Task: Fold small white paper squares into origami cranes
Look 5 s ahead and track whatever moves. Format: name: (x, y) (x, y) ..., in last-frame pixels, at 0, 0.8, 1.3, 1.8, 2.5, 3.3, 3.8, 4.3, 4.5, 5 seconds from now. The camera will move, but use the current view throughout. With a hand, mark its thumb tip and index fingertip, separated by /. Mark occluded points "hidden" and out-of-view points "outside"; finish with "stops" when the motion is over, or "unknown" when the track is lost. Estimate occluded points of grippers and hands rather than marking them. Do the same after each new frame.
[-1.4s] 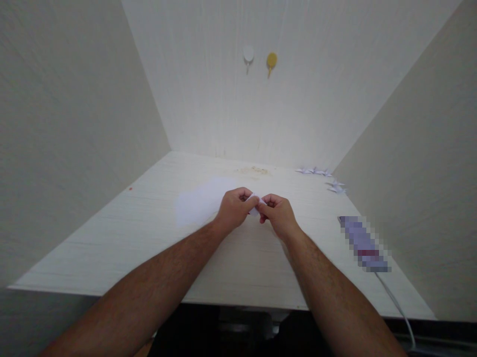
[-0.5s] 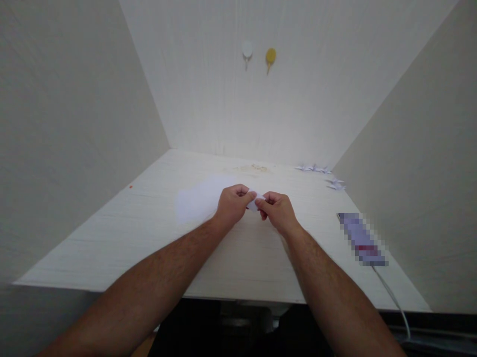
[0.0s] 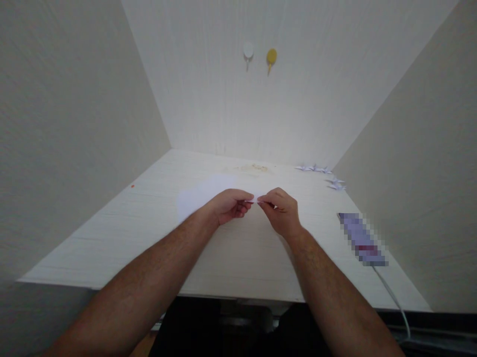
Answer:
small white folded origami paper: (255, 200) (257, 200) (259, 199) (258, 199) (257, 195) (257, 201) (256, 211) (261, 205) (257, 201) (258, 200)
left hand: (254, 197)/(251, 203) (263, 208)/(260, 207) (265, 209)/(263, 208) (266, 207)/(264, 209) (265, 202)/(261, 204) (264, 214)/(260, 215) (261, 201)/(257, 201) (259, 206)/(259, 205) (259, 196)/(255, 199) (261, 197)/(257, 201)
right hand: (261, 201)/(257, 203) (263, 197)/(266, 201) (266, 195)/(268, 198) (263, 197)/(268, 198) (264, 195)/(265, 198) (264, 200)/(267, 204) (259, 203)/(262, 209) (264, 198)/(265, 202) (261, 198)/(268, 196) (263, 196)/(265, 198)

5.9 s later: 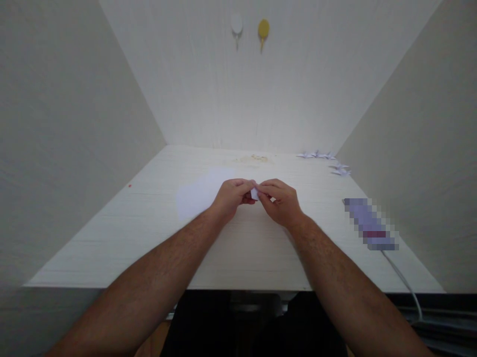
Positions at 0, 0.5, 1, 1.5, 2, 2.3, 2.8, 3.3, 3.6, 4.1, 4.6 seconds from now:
left hand: (258, 183)/(257, 189) (257, 183)/(257, 189) (260, 187)/(255, 192) (261, 188)/(257, 192) (260, 187)/(256, 193) (259, 187)/(255, 193) (259, 187)/(253, 191) (258, 191)/(253, 196) (259, 191)/(253, 195) (259, 189)/(255, 189) (262, 194)/(259, 187)
right hand: (261, 194)/(253, 190) (259, 190)/(261, 191) (260, 192)/(263, 193) (258, 191)/(262, 192) (257, 191)/(262, 195) (257, 192)/(262, 195) (257, 193)/(260, 196) (257, 195)/(261, 199) (257, 194)/(261, 201) (262, 193)/(262, 199) (262, 187)/(266, 189)

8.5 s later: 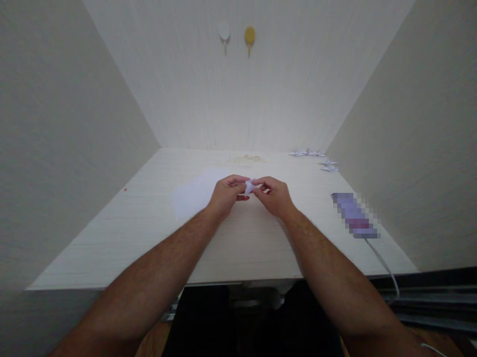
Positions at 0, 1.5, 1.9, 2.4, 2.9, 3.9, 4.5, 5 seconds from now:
small white folded origami paper: (250, 186) (252, 184) (252, 186) (252, 186) (255, 188) (258, 191) (252, 188) (251, 192)
left hand: (250, 184)/(249, 182) (254, 190)/(252, 181) (253, 190)/(251, 181) (251, 190)/(253, 182) (251, 190)/(257, 184) (254, 191)/(256, 190) (248, 188)/(252, 185) (254, 197)/(253, 189)
right hand: (255, 189)/(252, 184) (253, 192)/(254, 193) (252, 193)/(254, 196) (256, 190)/(259, 192) (257, 187)/(258, 188) (258, 190)/(252, 184) (261, 189)/(251, 177) (255, 194)/(254, 195)

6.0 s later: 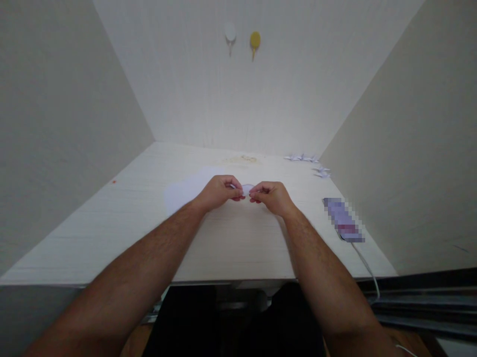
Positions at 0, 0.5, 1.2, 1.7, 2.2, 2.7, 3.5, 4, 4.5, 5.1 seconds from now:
small white folded origami paper: (247, 189) (248, 188) (247, 184) (245, 179) (248, 181) (249, 180) (244, 186) (245, 185) (249, 190) (250, 187)
left hand: (246, 193)/(241, 189) (247, 187)/(243, 185) (245, 184)/(242, 179) (244, 183)/(243, 172) (245, 181)/(244, 174) (248, 185)/(245, 174) (247, 189)/(246, 178) (247, 188)/(248, 177) (250, 196)/(246, 189) (248, 190)/(244, 187)
right hand: (249, 194)/(251, 194) (250, 189)/(254, 190) (252, 186)/(253, 182) (250, 184)/(254, 179) (253, 181)/(252, 175) (251, 188)/(255, 170) (252, 189)/(253, 189) (252, 190)/(253, 190) (249, 198)/(249, 196) (252, 190)/(255, 188)

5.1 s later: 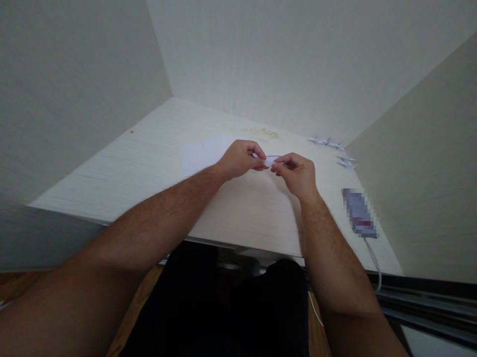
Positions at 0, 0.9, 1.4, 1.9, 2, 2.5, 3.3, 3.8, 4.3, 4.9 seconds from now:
left hand: (269, 164)/(264, 160) (269, 161)/(269, 156) (272, 163)/(270, 158) (274, 159)/(267, 160) (272, 157)/(266, 158) (270, 159)/(270, 156) (276, 156)/(274, 151) (277, 163)/(274, 151) (276, 165)/(275, 153) (276, 159)/(270, 160)
right hand: (272, 164)/(275, 163) (278, 159)/(278, 157) (273, 161)/(278, 153) (272, 157)/(273, 158) (273, 156)/(274, 157) (276, 158)/(275, 159) (277, 153)/(277, 157) (276, 153)/(278, 158) (287, 148)/(283, 156) (276, 155)/(276, 159)

